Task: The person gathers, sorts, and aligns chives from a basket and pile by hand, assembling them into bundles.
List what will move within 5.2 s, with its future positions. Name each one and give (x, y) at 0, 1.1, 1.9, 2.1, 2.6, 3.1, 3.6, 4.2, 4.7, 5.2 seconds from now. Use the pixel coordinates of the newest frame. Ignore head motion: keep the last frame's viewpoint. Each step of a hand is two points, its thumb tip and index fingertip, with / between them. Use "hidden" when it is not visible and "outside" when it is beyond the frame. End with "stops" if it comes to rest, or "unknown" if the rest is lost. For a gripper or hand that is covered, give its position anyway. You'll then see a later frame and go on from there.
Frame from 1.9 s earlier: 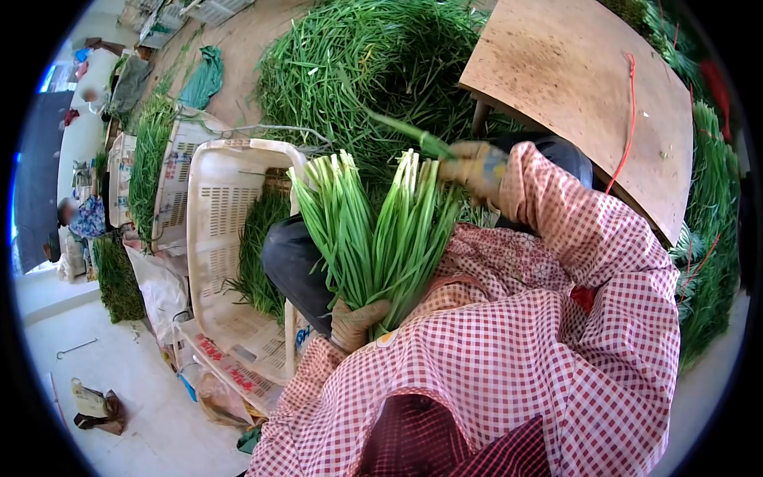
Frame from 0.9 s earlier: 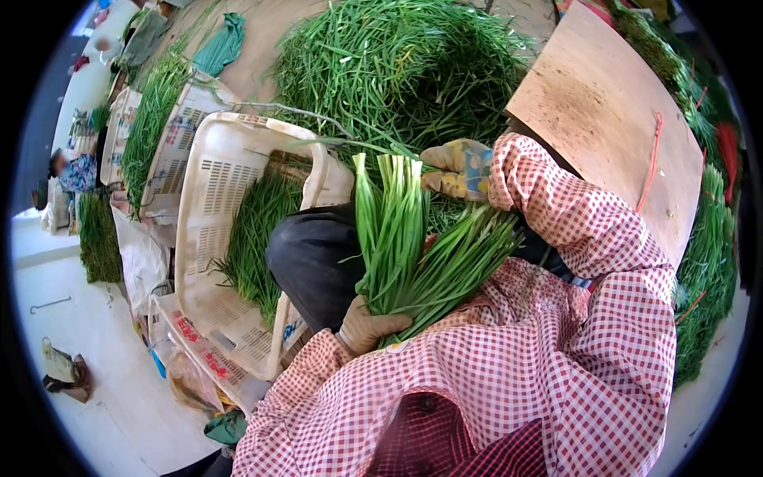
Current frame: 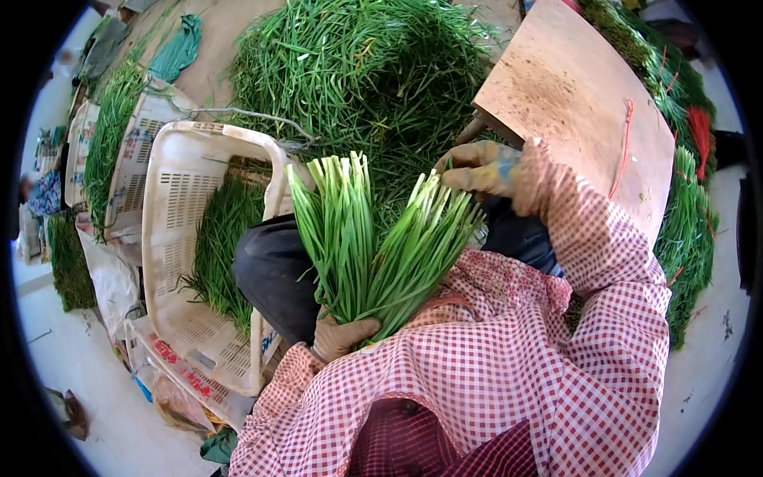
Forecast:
large bunch of green chives: (372, 248) (390, 254) (418, 263) (394, 260) (382, 263) (356, 256) (407, 258) (422, 226) (401, 238) (457, 220)
left hand: (378, 326)/(366, 288) (362, 313)/(373, 276) (396, 331)/(416, 275) (384, 312)/(399, 270) (381, 304)/(391, 265) (357, 316)/(365, 272) (381, 322)/(389, 267) (448, 278)/(437, 183) (424, 265)/(373, 184) (451, 256)/(427, 170)
right hand: (446, 172)/(440, 172) (412, 113)/(341, 135) (435, 123)/(416, 138) (479, 183)/(465, 176) (398, 187)/(393, 191) (479, 189)/(474, 184) (426, 118)/(349, 132) (377, 127)/(360, 142) (474, 216)/(405, 133) (456, 153)/(465, 126)

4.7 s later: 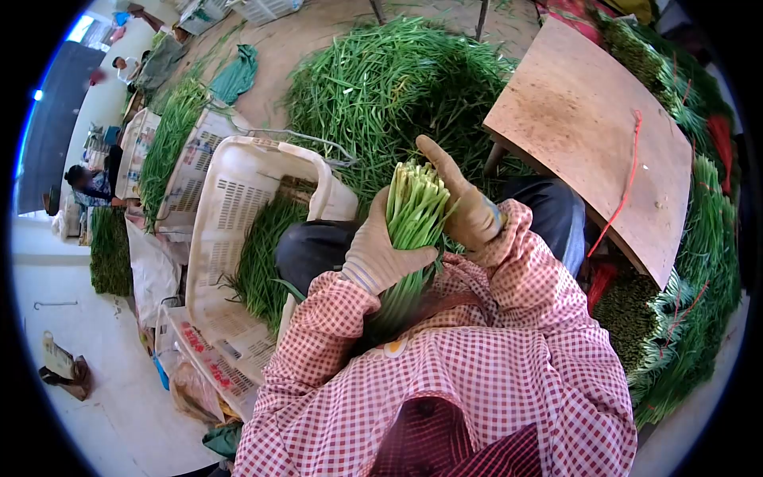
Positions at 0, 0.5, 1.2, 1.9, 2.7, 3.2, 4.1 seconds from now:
large bunch of green chives: (414, 227) (456, 207) (427, 106) (329, 145) (314, 121) (412, 30) (433, 74)
left hand: (434, 255)/(396, 187) (457, 246)/(430, 166) (416, 283)/(428, 262) (308, 196)/(394, 171) (363, 186)/(376, 144) (457, 166)/(473, 97) (456, 178)/(449, 142)
right hand: (463, 196)/(419, 143) (450, 150)/(457, 130) (411, 20)/(415, 5) (364, 196)/(348, 179) (378, 237)/(383, 150) (476, 147)/(498, 72) (428, 184)/(459, 123)

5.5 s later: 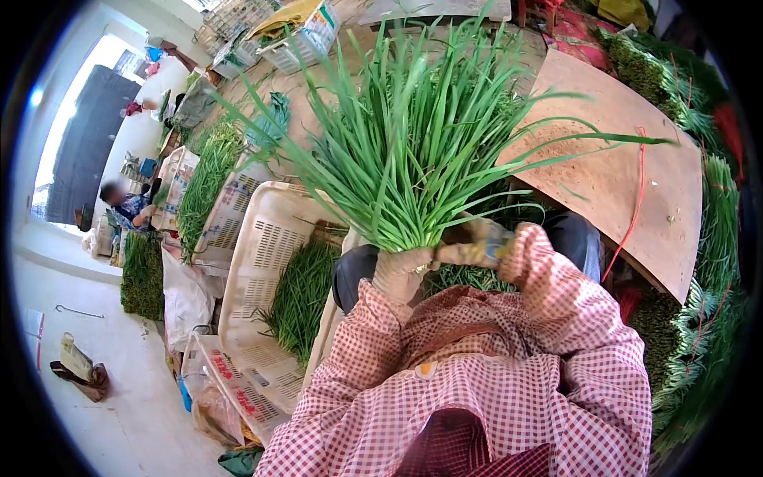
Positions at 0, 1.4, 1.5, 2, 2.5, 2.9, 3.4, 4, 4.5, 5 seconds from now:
large bunch of green chives: (411, 161) (373, 171) (380, 168) (387, 176) (382, 171) (354, 170) (351, 191) (365, 184) (244, 185) (306, 156)
single chive leaf: hidden (536, 172) (569, 97) (569, 97) (569, 97) (569, 97) (569, 97) (569, 97) (569, 97) hidden
left hand: (433, 253)/(432, 230) (403, 249)/(399, 228) (407, 251)/(403, 228) (412, 264)/(413, 241) (422, 267)/(420, 241) (368, 245)/(371, 221) (369, 253)/(374, 234) (394, 256)/(390, 237) (291, 249)/(295, 219) (325, 224)/(338, 195)
right hand: (441, 252)/(440, 242) (537, 123)/(525, 111) (490, 153)/(479, 136) (472, 108)/(468, 109) (447, 154)/(423, 141) (544, 59)/(530, 67) (428, 256)/(435, 250) (411, 205)/(412, 199) (575, 114)/(589, 110) (568, 148)/(568, 130)

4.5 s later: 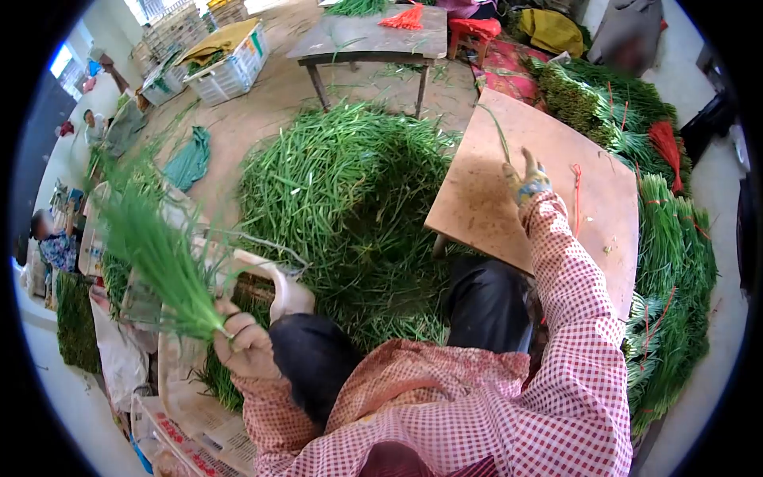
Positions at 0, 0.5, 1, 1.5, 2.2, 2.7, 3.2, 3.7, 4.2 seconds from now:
large bunch of green chives: (161, 262) (223, 226) (281, 238) (287, 273) (326, 254) (379, 221) (332, 230) (289, 242) (303, 290)
left hand: (219, 331)/(218, 298) (249, 302)/(259, 269) (278, 293)/(290, 270) (366, 324)/(361, 309) (404, 329)/(361, 298) (446, 339)/(398, 273) (391, 330)/(317, 294) (303, 340)/(273, 309) (291, 372)/(250, 334)
right hand: (509, 162)/(522, 155) (500, 196)/(500, 177) (532, 183)/(541, 159) (311, 315)/(321, 278) (351, 301)/(346, 294) (417, 286)/(392, 284) (354, 314)/(330, 293) (294, 341)/(288, 320) (345, 342)/(353, 312)

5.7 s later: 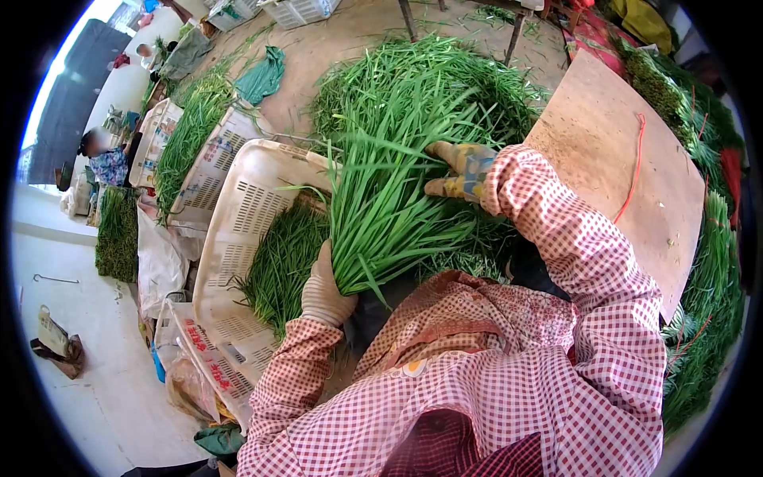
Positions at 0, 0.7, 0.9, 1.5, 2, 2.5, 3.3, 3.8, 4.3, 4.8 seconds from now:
large bunch of green chives: (387, 215) (412, 206) (407, 223) (420, 229) (408, 223) (247, 141) (410, 159) (538, 80) (584, 144) (580, 140)
left hand: (358, 278)/(327, 239) (355, 283)/(326, 236) (354, 288)/(327, 240) (354, 298)/(340, 243) (357, 281)/(340, 258) (256, 152)/(280, 133) (489, 218)/(490, 199) (633, 211)/(623, 175) (581, 211)/(577, 194) (584, 275)/(614, 233)
right hand: (428, 186)/(431, 151) (457, 82)/(440, 61) (400, 153)/(386, 123) (358, 175)/(370, 160) (453, 77)/(452, 79) (474, 222)/(466, 189) (440, 215)/(452, 167) (623, 172)/(626, 107) (639, 225)/(651, 175) (638, 217)/(648, 175)

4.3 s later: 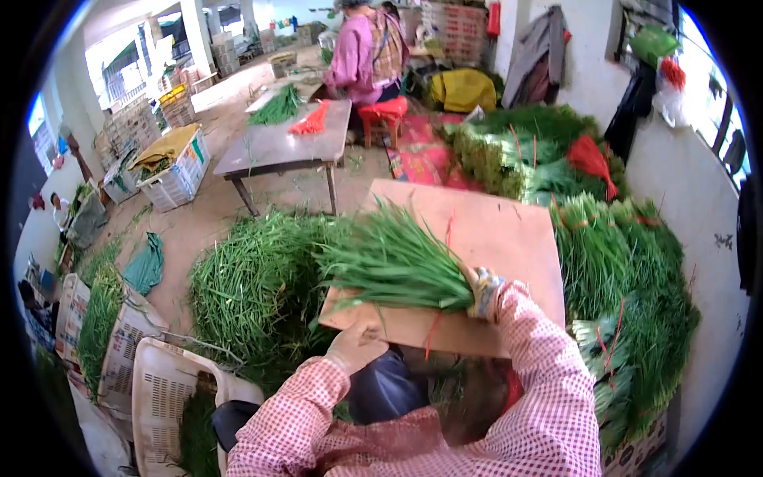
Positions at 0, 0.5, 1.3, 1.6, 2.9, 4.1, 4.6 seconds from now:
large bunch of green chives: (399, 268) (393, 268) (406, 263) (399, 264) (412, 249) stops
small handful of green chives: hidden hidden hidden hidden (239, 392) (174, 396) (186, 374)
left hand: (387, 343)/(383, 329) (430, 384)/(441, 337) (373, 244)/(370, 242) (328, 252)/(325, 250) (250, 399)/(224, 391) (194, 366)/(186, 356) (188, 403)/(243, 386)
right hand: (468, 313)/(462, 263) (461, 309)/(459, 265) (457, 305)/(459, 256) (456, 296)/(458, 253) (209, 380)/(194, 355) (170, 374)/(165, 346) (207, 384)/(204, 378)

